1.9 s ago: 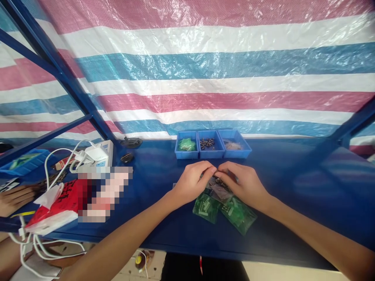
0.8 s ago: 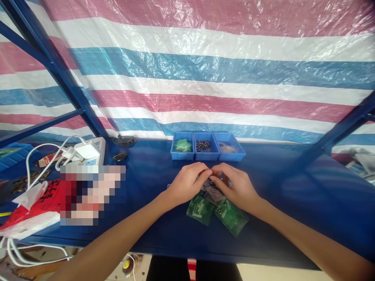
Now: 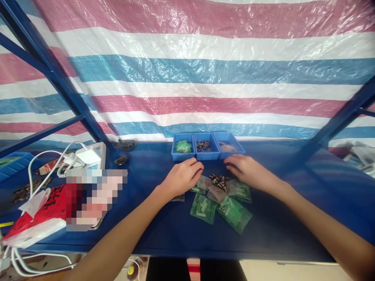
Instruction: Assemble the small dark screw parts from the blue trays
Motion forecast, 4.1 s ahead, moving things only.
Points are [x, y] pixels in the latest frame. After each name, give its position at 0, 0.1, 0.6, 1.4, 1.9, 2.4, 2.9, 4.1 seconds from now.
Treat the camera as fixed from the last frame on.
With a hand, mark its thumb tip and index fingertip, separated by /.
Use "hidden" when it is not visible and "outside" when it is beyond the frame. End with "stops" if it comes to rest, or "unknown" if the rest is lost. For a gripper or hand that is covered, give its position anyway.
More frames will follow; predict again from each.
left hand: [201, 170]/[202, 171] [202, 171]/[203, 171] [203, 170]/[206, 169] [215, 181]/[212, 179] [214, 178]/[212, 179] [212, 175]/[213, 172] [214, 174]/[214, 174] [198, 166]/[200, 168]
right hand: [227, 166]/[222, 166] [229, 166]/[223, 165] [230, 171]/[223, 172] [217, 175]/[211, 174] [216, 173]/[211, 175] [215, 174]/[214, 177] [216, 174]/[215, 174] [211, 175]/[207, 176]

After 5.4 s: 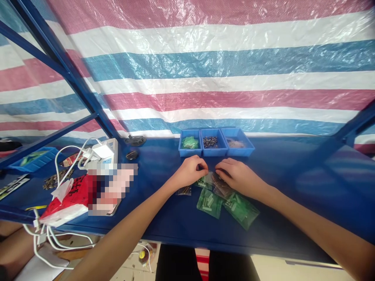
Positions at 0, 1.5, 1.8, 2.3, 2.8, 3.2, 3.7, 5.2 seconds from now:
small clear plastic bag: [210, 176] [212, 160] [215, 164] [215, 166] [215, 163] [215, 161] [238, 133] [236, 143]
left hand: [208, 171]/[207, 172] [210, 158]/[208, 162] [214, 159]/[212, 157] [220, 172]/[219, 164] [216, 168]/[213, 161] [210, 163]/[212, 163] [209, 163]/[214, 157] [214, 175]/[212, 175]
right hand: [218, 170]/[216, 173] [220, 166]/[216, 158] [221, 166]/[217, 165] [220, 163]/[223, 172] [223, 159]/[218, 164] [220, 162]/[216, 160] [240, 136]/[241, 141] [220, 170]/[216, 176]

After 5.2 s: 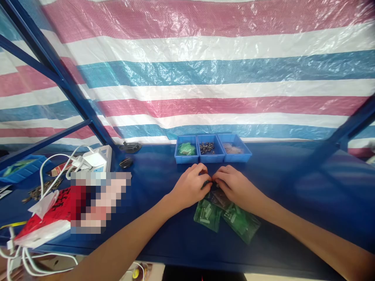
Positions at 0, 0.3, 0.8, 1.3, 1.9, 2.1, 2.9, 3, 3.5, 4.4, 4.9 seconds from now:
left hand: [212, 183]/[210, 183] [207, 176]/[207, 176] [204, 173]/[206, 173] [209, 176]/[211, 176] [217, 182]/[214, 178] [216, 179]/[214, 176] [217, 179]/[224, 175] [217, 179]/[225, 175] [213, 177]/[220, 177] [210, 168]/[210, 176] [208, 166]/[211, 175]
right hand: [218, 178]/[214, 184] [215, 180]/[210, 180] [213, 181]/[213, 183] [211, 181]/[213, 183] [213, 174]/[217, 180] [214, 174]/[214, 182] [216, 176]/[216, 183] [216, 175]/[217, 182] [214, 178]/[211, 181] [216, 173]/[210, 169] [221, 165]/[221, 166]

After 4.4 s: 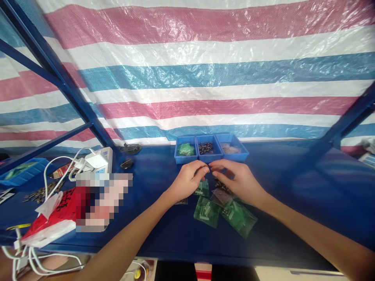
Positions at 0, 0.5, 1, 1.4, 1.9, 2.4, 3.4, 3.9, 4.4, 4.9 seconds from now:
small green plastic bag: [202, 187] [202, 187] [202, 187] [199, 182] [204, 173] [206, 172] [210, 168] [207, 166] [208, 169] [213, 168]
left hand: [208, 168]/[209, 175] [207, 166]/[210, 174] [207, 183]/[204, 170] [201, 194]/[200, 180] [206, 174]/[205, 166] [201, 163]/[203, 167] [206, 173]/[212, 166] [213, 178]/[209, 161] [209, 172]/[204, 153] [209, 177]/[214, 167]
right hand: [214, 172]/[209, 168] [219, 165]/[219, 165] [216, 168]/[211, 165] [212, 183]/[205, 182] [217, 176]/[205, 169] [217, 173]/[209, 170] [214, 170]/[210, 173] [216, 171]/[212, 165] [215, 165]/[221, 172] [217, 164]/[220, 172]

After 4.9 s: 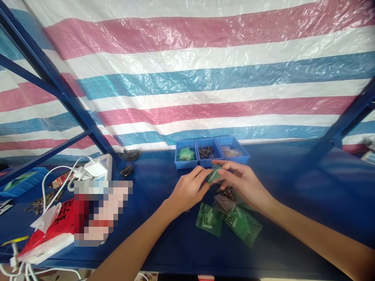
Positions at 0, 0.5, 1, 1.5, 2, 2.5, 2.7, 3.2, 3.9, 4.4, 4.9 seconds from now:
small green plastic bag: [213, 175] [206, 166] [186, 153] [187, 150] [185, 153] stops
left hand: [210, 183]/[215, 172] [202, 169]/[206, 167] [182, 154]/[183, 150] [188, 161]/[187, 154] [198, 169]/[200, 167] [204, 177]/[206, 178] [204, 177]/[206, 177] [204, 177]/[207, 177] [204, 180]/[208, 178] [201, 181]/[204, 180] [211, 183]/[209, 183]
right hand: [218, 170]/[221, 177] [217, 179]/[208, 174] [216, 182]/[213, 182] [221, 180]/[219, 182] [219, 181]/[220, 184] [217, 182]/[217, 186] [217, 180]/[216, 185] [217, 177]/[213, 177] [217, 174]/[209, 173] [216, 175]/[212, 177] [215, 179]/[210, 180]

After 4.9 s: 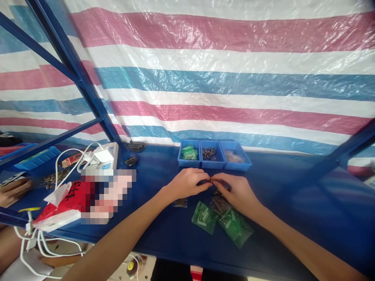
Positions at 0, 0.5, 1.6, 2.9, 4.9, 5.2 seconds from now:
left hand: [211, 185]/[209, 184] [210, 183]/[208, 184] [216, 183]/[214, 183] [164, 147]/[164, 146] unknown
right hand: [215, 181]/[211, 182] [216, 183]/[210, 181] [217, 176]/[218, 188] [226, 172]/[221, 163] [217, 183]/[213, 186] [217, 184]/[214, 185]

